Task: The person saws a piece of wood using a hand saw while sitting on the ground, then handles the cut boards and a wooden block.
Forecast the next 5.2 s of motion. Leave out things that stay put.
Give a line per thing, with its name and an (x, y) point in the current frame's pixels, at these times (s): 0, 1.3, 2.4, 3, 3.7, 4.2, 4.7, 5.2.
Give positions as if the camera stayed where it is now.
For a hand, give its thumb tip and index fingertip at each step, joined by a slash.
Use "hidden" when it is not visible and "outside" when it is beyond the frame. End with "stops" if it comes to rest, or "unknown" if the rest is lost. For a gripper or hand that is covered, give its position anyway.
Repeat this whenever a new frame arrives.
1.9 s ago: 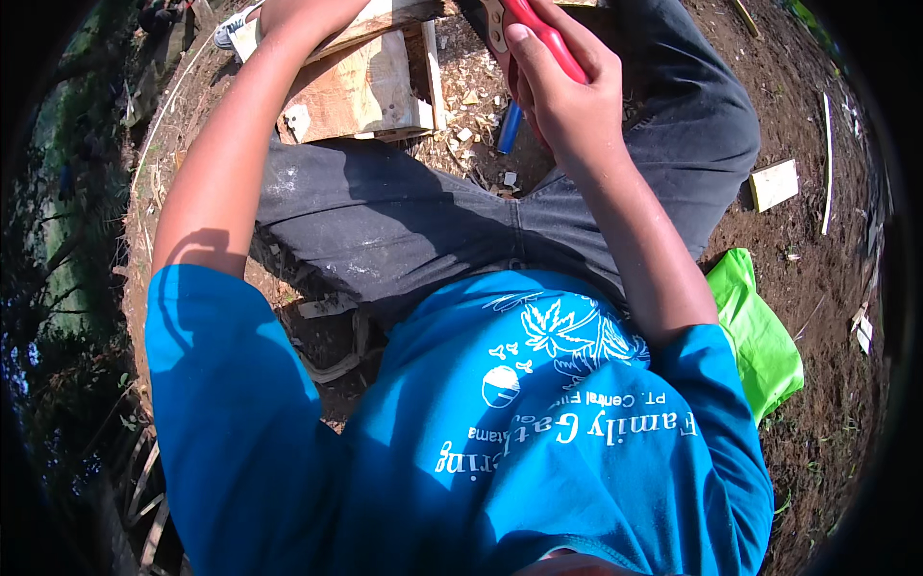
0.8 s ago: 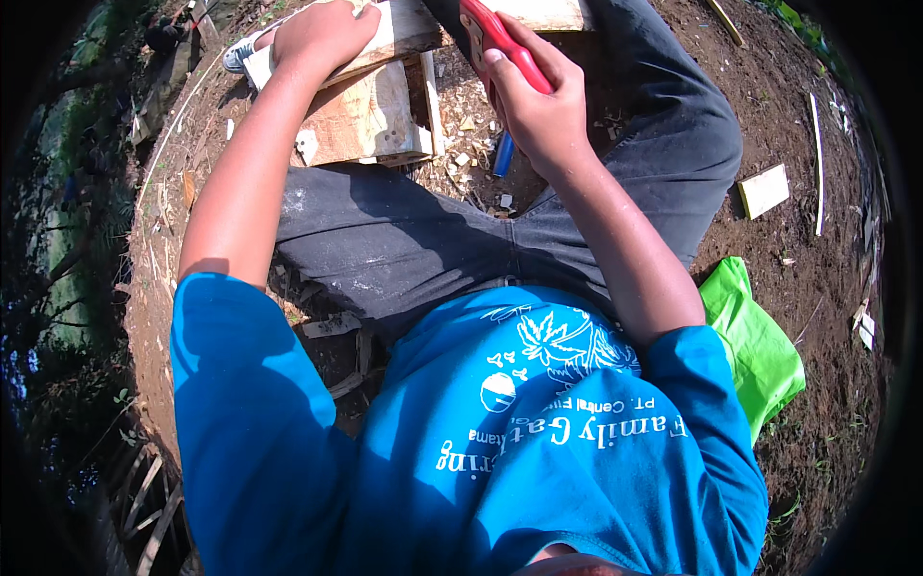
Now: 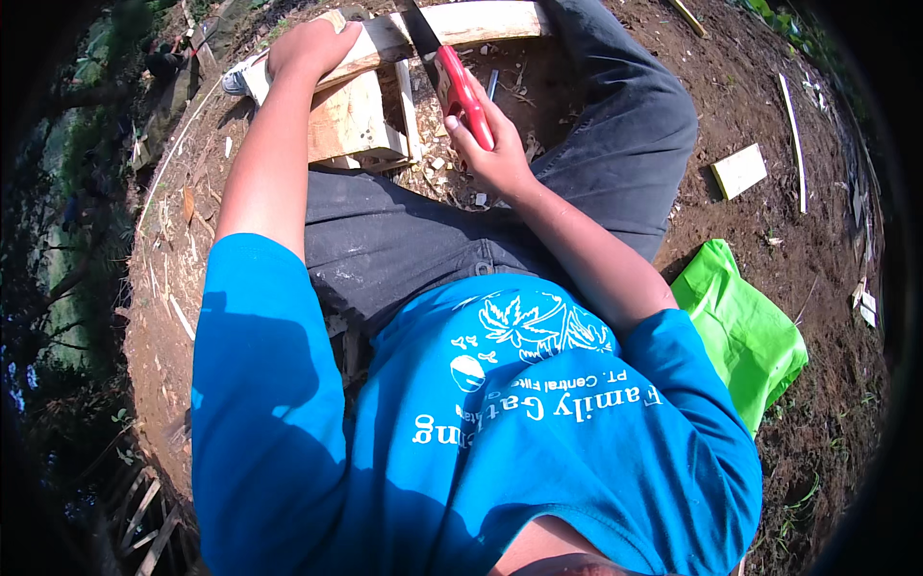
hand saw with red handle: (441, 60) (430, 64) (443, 41) (513, 131) (476, 93) (506, 33) (519, 109) (510, 108)
long pale wooden plank: (404, 35) (393, 43) (383, 41) (386, 41) (378, 51) (380, 50) (390, 40) (402, 40)
left hand: (353, 29)/(326, 36) (339, 24)/(326, 36) (336, 29)/(328, 31) (339, 25)/(330, 28) (334, 27)/(326, 33) (363, 9)/(348, 18) (353, 24)/(329, 38) (353, 24)/(329, 28)
right hand: (447, 126)/(465, 74) (438, 125)/(455, 75) (452, 62)/(452, 34) (565, 224)/(571, 173) (513, 160)/(524, 115) outside (586, 175)/(584, 128) (579, 186)/(575, 128)

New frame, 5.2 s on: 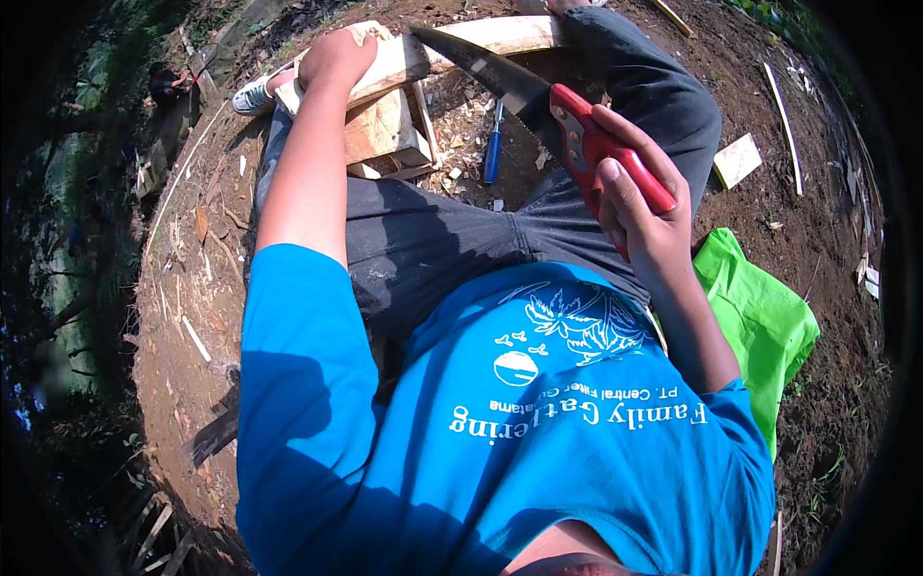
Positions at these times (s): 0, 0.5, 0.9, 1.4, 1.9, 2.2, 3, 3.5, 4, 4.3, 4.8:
hand saw with red handle: (539, 104) (532, 107) (569, 103) (585, 99) (586, 94) (494, 34) (584, 108) (499, 55) (562, 102) (554, 97) (508, 48)
long pale wooden plank: (415, 55) (443, 45) (442, 43) (451, 53) (452, 56) (444, 59) (447, 66) (454, 68) (449, 59) (450, 67) (448, 53)
left hand: (370, 39)/(345, 44) (383, 36)/(358, 39) (407, 16)/(381, 10) (427, 29)/(414, 41) (433, 27)/(420, 42) (434, 26)/(420, 40) (429, 31)/(419, 45) (425, 36)/(418, 45) (422, 32)/(417, 43) (425, 35)/(420, 50) (437, 17)/(417, 20)
right hand: (605, 167)/(594, 120) (584, 171)/(573, 111) (629, 163)/(618, 116) (651, 154)/(633, 125) (652, 138)/(637, 118) (480, 17)/(477, 9) (646, 157)/(640, 131) (490, 32)/(483, 15) (608, 155)/(601, 127) (607, 130)/(599, 106) (529, 71)/(527, 56)

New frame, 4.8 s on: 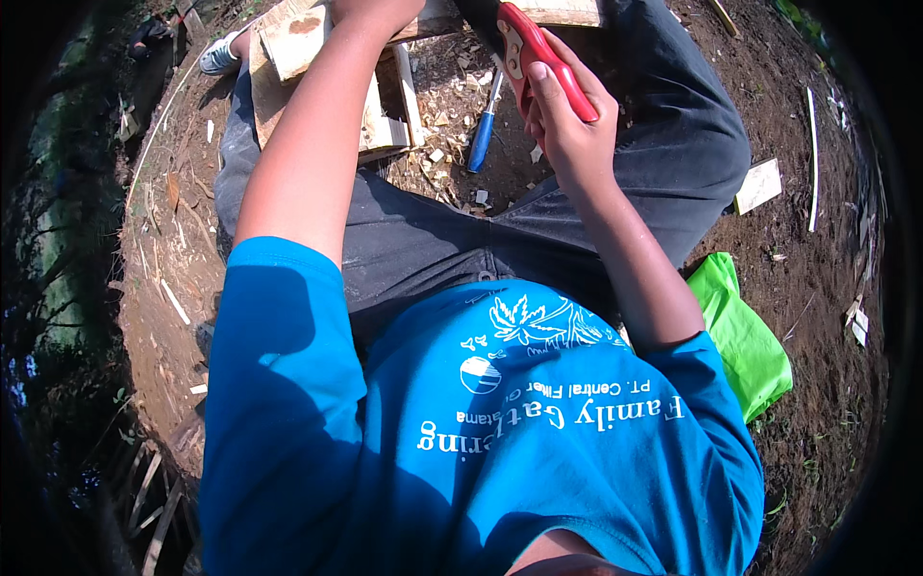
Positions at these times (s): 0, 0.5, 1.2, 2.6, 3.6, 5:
hand saw with red handle: (508, 32) (509, 67) (507, 37) (477, 73) (508, 54) (553, 63)
long pale wooden plank: (433, 19) outside (409, 22) (411, 8) (401, 18) outside
left hand: outside outside outside outside outside (401, 1)/outside
right hand: (532, 69)/(533, 43) (526, 138)/(544, 85) (535, 51)/(527, 16) (481, 145)/(496, 83) (529, 117)/(538, 60) (614, 125)/(613, 58)

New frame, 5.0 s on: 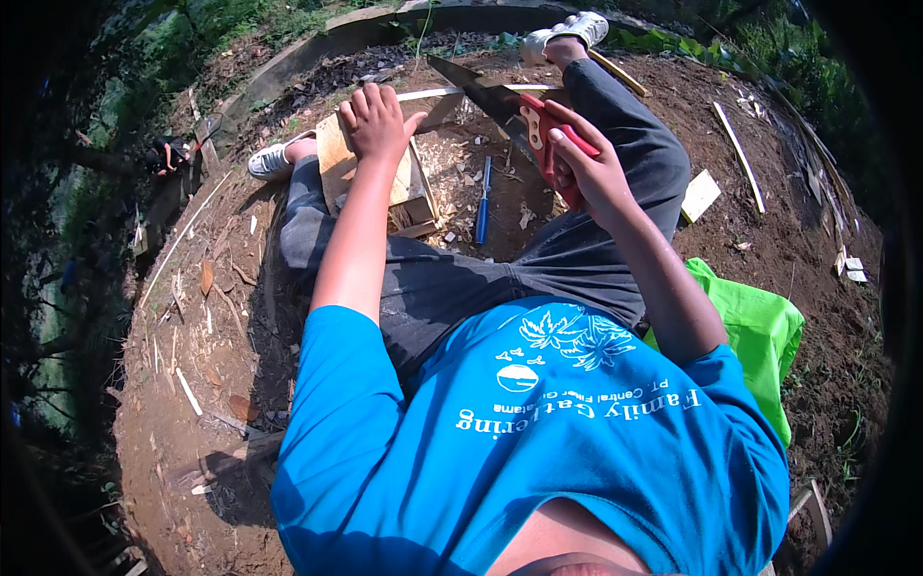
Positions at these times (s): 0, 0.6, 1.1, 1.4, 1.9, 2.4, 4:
hand saw with red handle: (516, 115) (527, 131) (551, 140) (544, 158) (523, 151) (494, 127) (492, 139)
long pale wooden plank: (440, 104) (448, 116) (461, 128) (465, 129) (444, 118) (434, 121) (435, 121)
left hand: (424, 112)/(381, 98) (402, 139)/(386, 124) (421, 154)/(393, 141) (432, 159)/(404, 120) (403, 140)/(381, 112) (400, 138)/(372, 110) (404, 137)/(368, 113)
right hand: (552, 133)/(545, 108) (569, 163)/(559, 139) (593, 156)/(579, 133) (587, 198)/(573, 167) (550, 191)/(546, 165) (509, 155)/(511, 131) (514, 173)/(514, 150)

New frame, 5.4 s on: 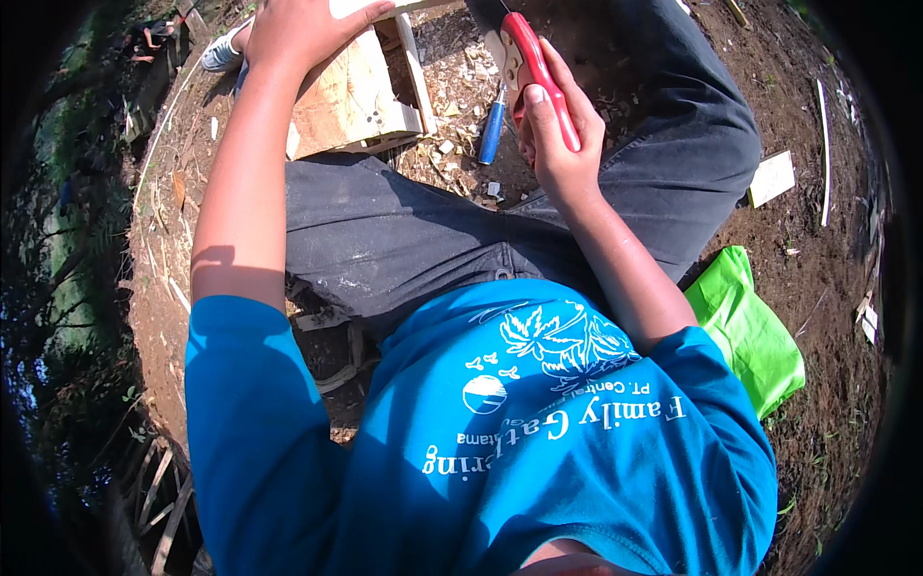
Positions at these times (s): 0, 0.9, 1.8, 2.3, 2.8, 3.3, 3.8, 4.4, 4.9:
hand saw with red handle: (508, 37) (498, 22) (545, 80) (546, 91) outside outside (517, 62) (500, 21) (498, 7)
long pale wooden plank: (415, 4) outside outside outside outside outside outside outside (411, 2)
left hand: outside outside (384, 4)/outside outside outside/(301, 4) outside outside outside/(299, 3) outside/(309, 1)
right hand: (530, 90)/(539, 50) (515, 74)/(529, 30) (587, 156)/(586, 94) (577, 177)/(584, 118) outside (495, 27)/outside (545, 132)/(559, 80) (518, 73)/(529, 31) outside

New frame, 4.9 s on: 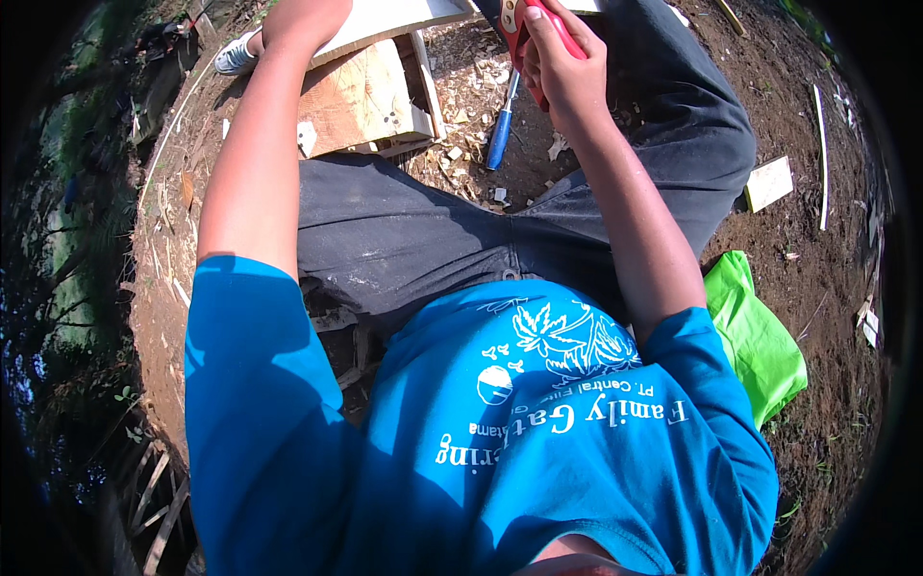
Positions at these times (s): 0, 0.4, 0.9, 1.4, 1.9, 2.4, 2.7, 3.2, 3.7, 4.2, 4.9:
hand saw with red handle: (511, 20) (544, 77) (501, 14) (527, 6) (558, 81) (485, 8) outside (592, 34) (587, 43) (616, 82) (608, 76)
long pale wooden plank: (425, 13) (434, 12) (434, 8) (433, 17) (439, 22) (433, 8) outside (491, 9) (494, 12) (492, 10) (485, 13)
left hand: outside/(328, 7) (331, 2)/(324, 10) (329, 3)/(323, 10) (342, 3)/outside (341, 2)/outside (334, 10)/(330, 10) outside/(337, 0) (401, 16)/(357, 15) (399, 25)/(357, 21) (398, 24)/(351, 13) (403, 45)/(371, 20)
right hand: (530, 4)/outside (587, 139)/(586, 95) (513, 12)/outside outside (624, 138)/(620, 91) outside outside (647, 109)/(642, 60) (641, 131)/(638, 79) (665, 181)/(663, 121) (664, 151)/(653, 100)

